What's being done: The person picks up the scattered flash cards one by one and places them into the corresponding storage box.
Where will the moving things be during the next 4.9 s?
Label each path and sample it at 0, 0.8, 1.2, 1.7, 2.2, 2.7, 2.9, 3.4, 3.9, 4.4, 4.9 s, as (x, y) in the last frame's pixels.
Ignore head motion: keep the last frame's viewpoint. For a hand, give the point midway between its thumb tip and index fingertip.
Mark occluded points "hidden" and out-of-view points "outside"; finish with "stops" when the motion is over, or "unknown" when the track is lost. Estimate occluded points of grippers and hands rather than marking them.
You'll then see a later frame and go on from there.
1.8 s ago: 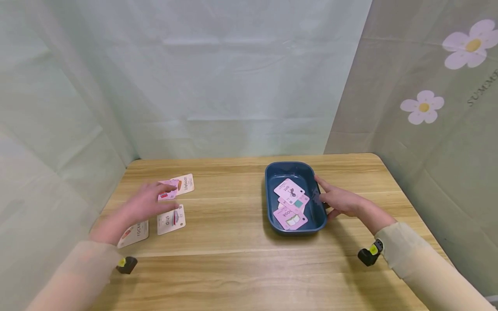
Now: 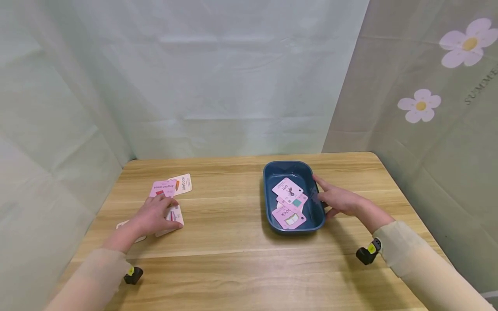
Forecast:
cream ship flash card: (170, 219) (169, 221) (167, 225) (165, 226) (168, 222) (171, 214) (173, 213) (179, 208) (186, 201) (194, 195) (200, 191)
left hand: (171, 217) (169, 215) (166, 215) (162, 214) (162, 211) (163, 205) (165, 202) (168, 198) (173, 190) (180, 184) (187, 180)

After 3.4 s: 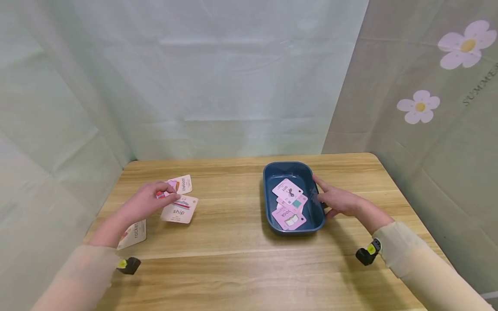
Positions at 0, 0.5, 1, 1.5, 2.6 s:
cream ship flash card: (180, 208) (187, 201) (194, 196) (201, 192) hidden
left hand: (168, 199) (173, 191) (180, 185) (187, 181) unknown

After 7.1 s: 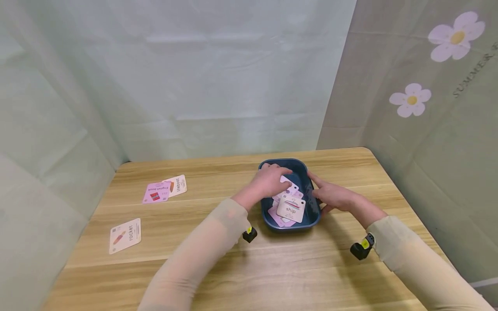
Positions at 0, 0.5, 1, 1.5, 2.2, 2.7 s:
left hand: (284, 178) (283, 164) (275, 164) (250, 170) (212, 170) (187, 173)

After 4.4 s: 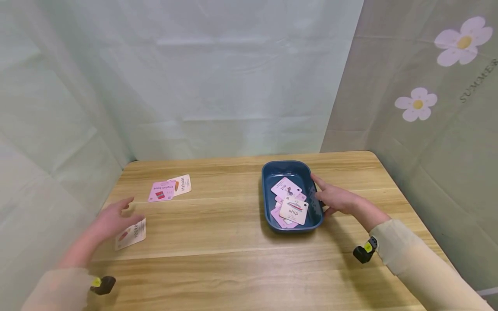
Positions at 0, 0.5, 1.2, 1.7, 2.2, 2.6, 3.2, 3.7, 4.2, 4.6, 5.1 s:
left hand: (128, 207) (120, 216) (117, 219) (119, 220) (118, 221) (116, 224) (116, 225) (116, 226) (116, 229) (114, 226) (115, 224)

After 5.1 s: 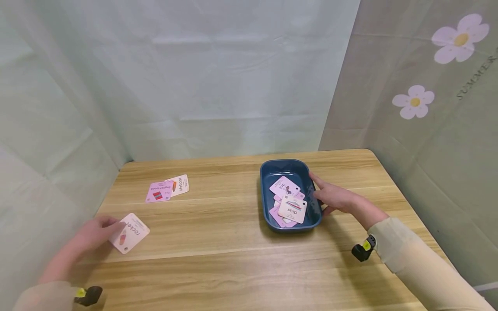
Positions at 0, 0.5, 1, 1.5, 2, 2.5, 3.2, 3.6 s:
cream rocket flash card: (128, 233) (128, 231) (128, 226) (131, 219) (132, 215) (136, 210) (147, 203) (155, 200)
left hand: (112, 225) (110, 221) (109, 215) (111, 210) (113, 208) (117, 203) (128, 196) (135, 193)

